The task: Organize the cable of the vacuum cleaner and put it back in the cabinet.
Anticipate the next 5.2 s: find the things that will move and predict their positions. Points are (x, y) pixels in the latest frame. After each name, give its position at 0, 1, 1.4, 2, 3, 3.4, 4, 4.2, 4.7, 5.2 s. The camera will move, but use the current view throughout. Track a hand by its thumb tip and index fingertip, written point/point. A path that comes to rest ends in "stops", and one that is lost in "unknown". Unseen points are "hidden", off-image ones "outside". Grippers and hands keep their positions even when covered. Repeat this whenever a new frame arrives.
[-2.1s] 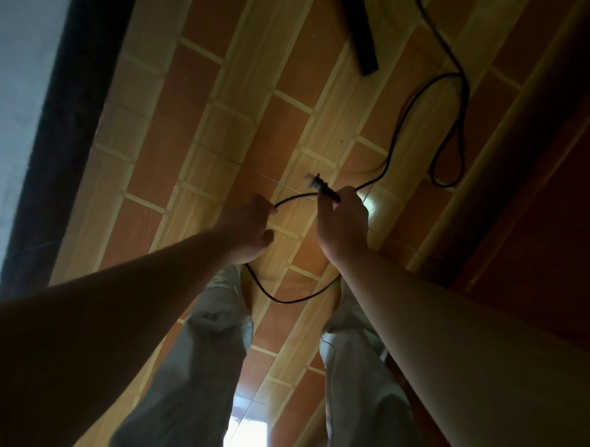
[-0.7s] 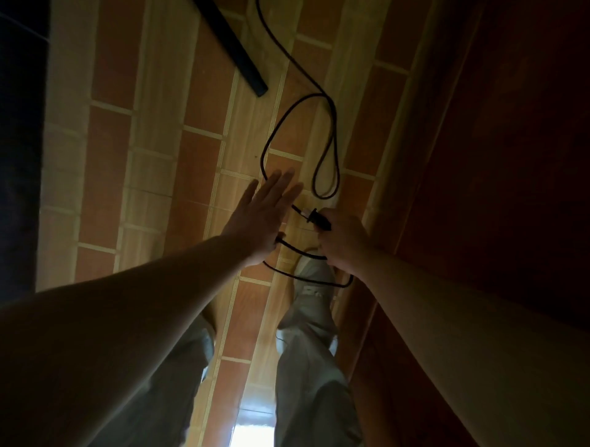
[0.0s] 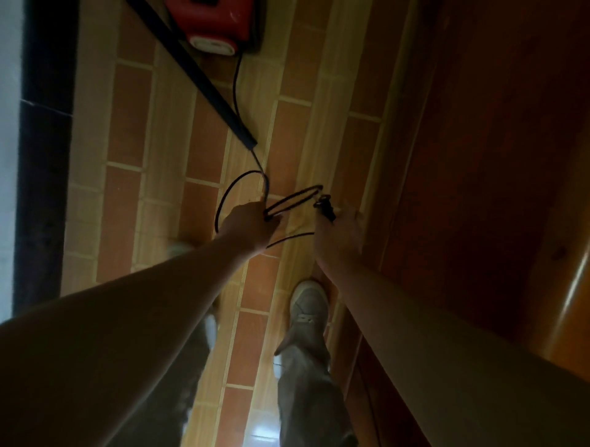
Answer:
black power cord: (277, 208) (262, 184) (284, 177) (302, 171) (333, 176) (338, 181) (337, 192) (311, 214) (276, 214) (290, 182)
left hand: (282, 215)/(268, 222) (237, 179)/(238, 184) (267, 199)/(266, 184) (261, 188)/(258, 164) (305, 194)/(297, 179) (311, 192)/(303, 168) (317, 198)/(314, 182) (295, 209)/(297, 196) (273, 188)/(293, 197) (287, 160)/(302, 169)
right hand: (317, 207)/(340, 202) (280, 150)/(274, 155) (273, 161)/(278, 176) (290, 172)/(291, 173) (324, 167)/(316, 168) (338, 177)/(331, 177) (343, 188)/(342, 191) (315, 206)/(314, 210) (261, 199)/(262, 202) (264, 185)/(270, 175)

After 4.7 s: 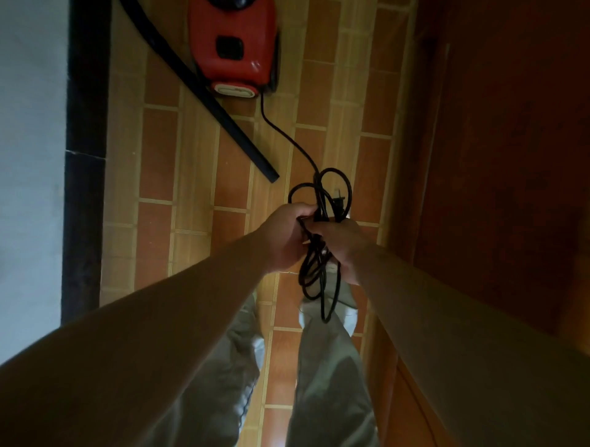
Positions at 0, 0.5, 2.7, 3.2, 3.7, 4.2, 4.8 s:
black power cord: (321, 235) (332, 206) outside outside outside outside outside
black vacuum hose with tube: (194, 85) (194, 85) (194, 85) (194, 85) (202, 102) (202, 117) (177, 75)
left hand: (318, 212)/(334, 218) (328, 186)/(342, 193) (197, 2)/outside (206, 129)/(230, 112) (221, 119)/(233, 116) (215, 127)/(222, 121) (183, 46)/(189, 40)
right hand: (306, 223)/(305, 225) (309, 210)/(314, 201) outside outside outside outside outside

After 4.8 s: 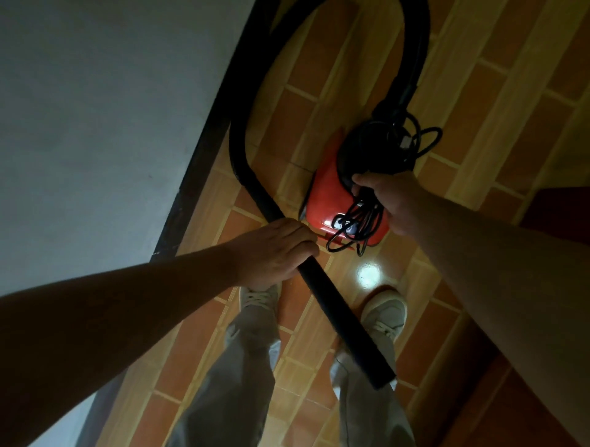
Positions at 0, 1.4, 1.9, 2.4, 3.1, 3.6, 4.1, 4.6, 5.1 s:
black power cord: (371, 198) (375, 188) (377, 187) (390, 196) hidden hidden hidden hidden hidden
red canister vacuum cleaner: (360, 180) (360, 180) (364, 183) (376, 192) hidden hidden hidden hidden hidden
black vacuum hose with tube: (277, 217) (354, 158) (359, 141) (380, 146) hidden hidden hidden hidden hidden
left hand: (306, 262)/(312, 247) (369, 152)/(356, 143) (363, 139)/(353, 135) (395, 158)/(371, 165) unknown
right hand: (350, 179)/(354, 180) (356, 175)/(361, 163) (358, 173)/(361, 163) (362, 179)/(372, 166) unknown

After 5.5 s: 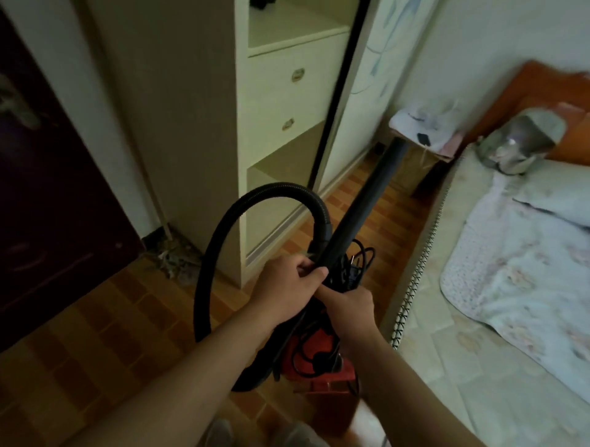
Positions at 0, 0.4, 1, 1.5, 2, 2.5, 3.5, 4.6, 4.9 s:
black power cord: (339, 290) (377, 259) (379, 201) (372, 161) (365, 156) (342, 170) (294, 186) (259, 185) (258, 186)
red canister vacuum cleaner: (320, 336) (355, 300) (366, 235) (361, 188) (364, 178) (341, 188) (294, 202) (263, 199) (263, 200)
black vacuum hose with tube: (323, 263) (371, 231) (375, 175) (368, 137) (366, 134) (337, 151) (289, 174) (261, 175) (259, 176)
left hand: (324, 266)/(319, 271) (368, 238)/(362, 243) (372, 183)/(367, 187) (361, 148)/(362, 147) (353, 151)/(357, 149) (328, 168)/(332, 163) (283, 188)/(279, 181) (254, 184)/(248, 178) (252, 186)/(246, 180)
right hand: (309, 285)/(317, 289) (352, 253)/(357, 261) (360, 197)/(364, 204) (358, 153)/(363, 158) (353, 152)/(354, 155) (330, 168)/(333, 164) (283, 185)/(283, 185) (250, 184)/(250, 185) (249, 184)/(251, 184)

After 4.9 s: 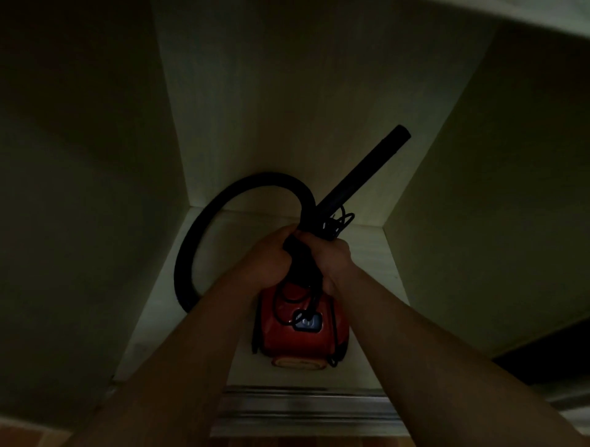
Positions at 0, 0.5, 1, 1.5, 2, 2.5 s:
black power cord: (315, 260) (318, 264) (323, 274) (337, 278) (343, 290) (342, 274)
black vacuum hose with tube: (309, 223) (304, 235) (299, 248) (328, 247) stops
left hand: (293, 247)/(299, 223) (286, 249)/(298, 241) (283, 243)/(281, 232) (315, 235)/(306, 215) (307, 258)/(308, 231) (297, 255)/(293, 221)
right hand: (294, 236)/(302, 242) (307, 229)/(309, 239) (341, 232)/(338, 255) (360, 235)/(375, 232) (347, 236)/(345, 248) (325, 205)/(334, 225)

